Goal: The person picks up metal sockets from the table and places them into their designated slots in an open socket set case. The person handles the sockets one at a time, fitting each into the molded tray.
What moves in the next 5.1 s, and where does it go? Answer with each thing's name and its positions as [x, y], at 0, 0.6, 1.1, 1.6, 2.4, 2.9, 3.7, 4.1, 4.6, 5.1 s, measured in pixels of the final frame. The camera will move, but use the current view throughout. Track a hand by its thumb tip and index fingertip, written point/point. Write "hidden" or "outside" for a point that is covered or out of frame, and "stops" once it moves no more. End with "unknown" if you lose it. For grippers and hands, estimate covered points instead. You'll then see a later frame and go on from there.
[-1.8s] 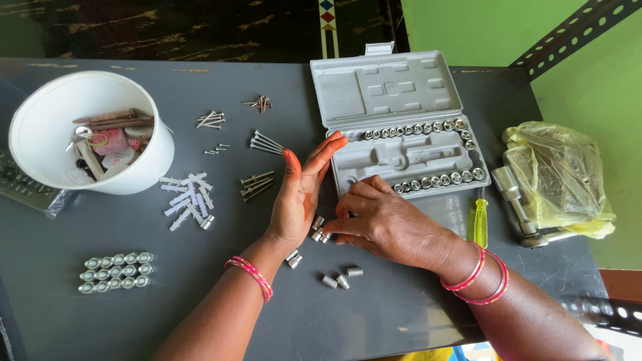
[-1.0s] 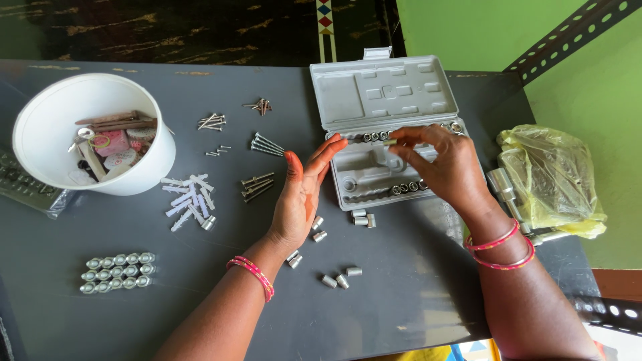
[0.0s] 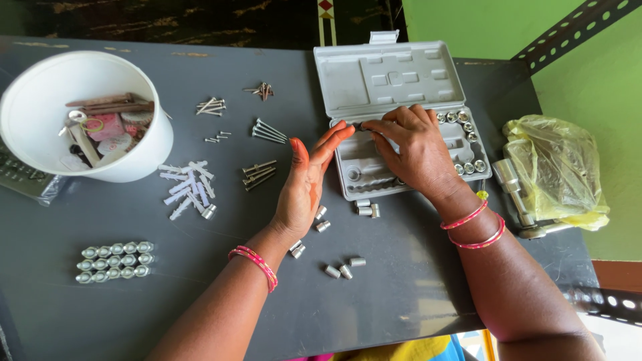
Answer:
small chrome socket: [323, 226] [327, 228] [339, 227] [367, 125] [358, 127] stops
small chrome socket: [320, 213] [320, 213] [320, 213] [320, 213] [320, 213] [320, 213] [322, 217] [349, 144] [347, 132] [344, 131]
left hand: [290, 143]/[353, 130] [282, 136]/[349, 122] [278, 137]/[346, 122] [278, 139]/[345, 124] [279, 142]/[332, 116] [279, 140]/[333, 116] [268, 136]/[328, 112] stops
right hand: [376, 138]/[368, 124] [342, 247]/[328, 229] [352, 246]/[342, 225] [376, 130]/[375, 117] [368, 124]/[363, 111] [367, 136]/[360, 124] [333, 234]/[323, 214] [356, 158]/[353, 136] [352, 137]/[348, 122] [364, 139]/[351, 128]

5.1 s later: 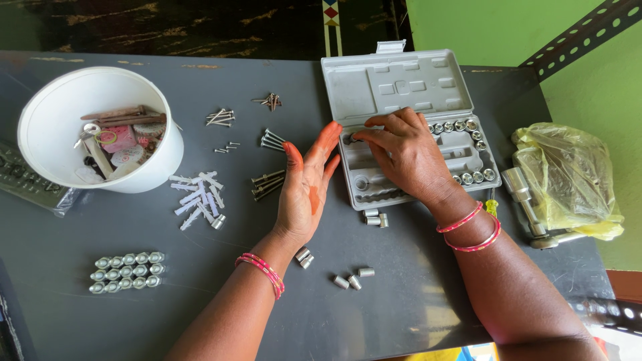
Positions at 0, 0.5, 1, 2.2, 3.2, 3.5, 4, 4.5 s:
small chrome socket: [354, 282] [354, 282] [354, 282] [355, 279] [375, 137] [381, 123] [348, 138] [348, 138]
small chrome socket: [366, 272] [366, 272] hidden [367, 271] [371, 234] stops
right hand: [371, 145]/[359, 135] [358, 172]/[350, 158] [324, 277]/[305, 263] [361, 300]/[356, 278] [369, 150]/[372, 133] [380, 131]/[383, 116] [354, 142]/[351, 127] [357, 142]/[358, 129]

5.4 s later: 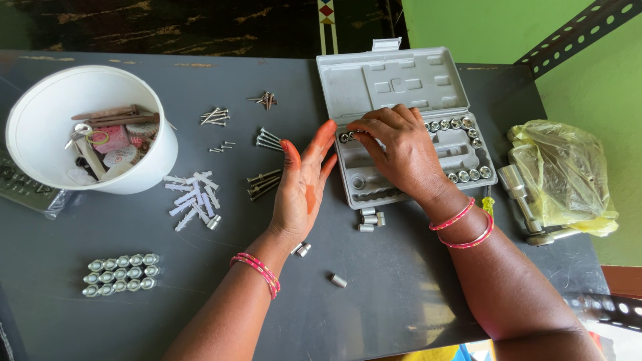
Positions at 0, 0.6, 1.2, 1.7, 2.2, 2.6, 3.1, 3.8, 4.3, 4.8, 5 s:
small chrome socket: [380, 219] [380, 219] [383, 220] [394, 232] [407, 187] [400, 188] [401, 188] [358, 196] stops
right hand: [357, 137]/[353, 125] [410, 141]/[406, 130] [396, 237]/[383, 219] [400, 240]/[395, 222] [413, 195]/[412, 178] [410, 195]/[405, 176] [406, 201]/[403, 183] [365, 209]/[360, 188] [363, 214]/[356, 190] [364, 205]/[359, 186] [364, 209]/[359, 190]

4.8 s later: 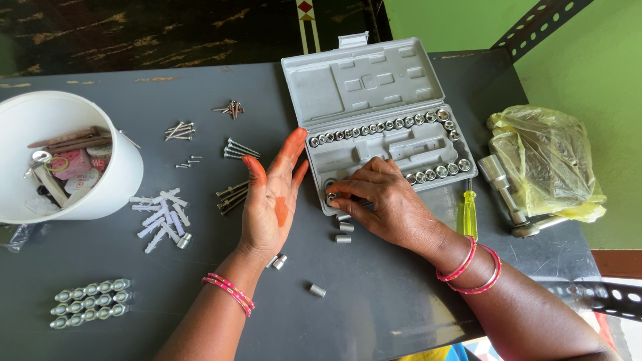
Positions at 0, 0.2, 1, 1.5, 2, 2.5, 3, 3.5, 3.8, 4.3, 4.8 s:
small chrome socket: [331, 198] [331, 200] [341, 197] [367, 181] [365, 189] [364, 193] [363, 194] [365, 194] [361, 194] [363, 196] [383, 161]
right hand: [338, 210]/[332, 191] [338, 214]/[332, 195] [347, 209]/[340, 192] [370, 188]/[367, 173] [371, 195]/[367, 183] [376, 196]/[370, 183] [372, 196]/[369, 188] [374, 194]/[371, 184] [367, 197]/[367, 190] [365, 204]/[367, 193] [394, 159]/[388, 154]

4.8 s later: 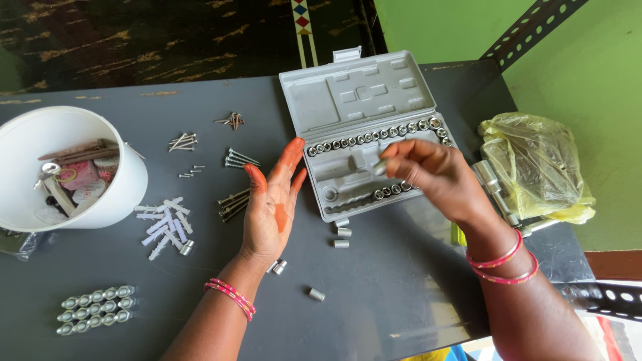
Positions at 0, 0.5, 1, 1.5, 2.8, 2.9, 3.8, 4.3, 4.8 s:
small chrome socket: [380, 166] [351, 144] [351, 141] [347, 141] [365, 196] stops
right hand: [390, 165]/[385, 160] [355, 147]/[352, 137] [351, 149]/[350, 139] [347, 149]/[347, 137] [382, 199]/[371, 179] [380, 197]/[372, 182] [379, 146]/[375, 140] [376, 156]/[377, 142] [350, 148]/[345, 126]

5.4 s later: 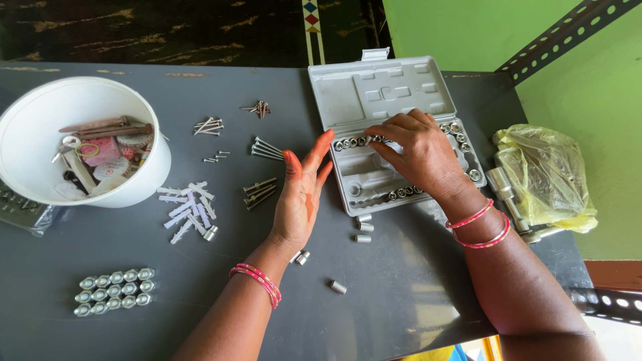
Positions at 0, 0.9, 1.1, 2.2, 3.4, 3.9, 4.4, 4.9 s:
small chrome socket: [369, 139] [390, 125] [448, 109] [424, 183] [454, 137] [452, 139] [463, 157] [457, 162]
left hand: [282, 155]/[330, 131] [278, 158]/[326, 132] [275, 158]/[323, 133] [282, 161]/[323, 137] [295, 159]/[321, 148] [291, 159]/[318, 148] unknown
right hand: [373, 145]/[372, 131] [397, 132]/[400, 116] [452, 108]/[451, 104] [430, 188]/[422, 175] [456, 144]/[458, 130] [455, 148]/[456, 130] [468, 160]/[467, 147] [469, 162]/[468, 148]

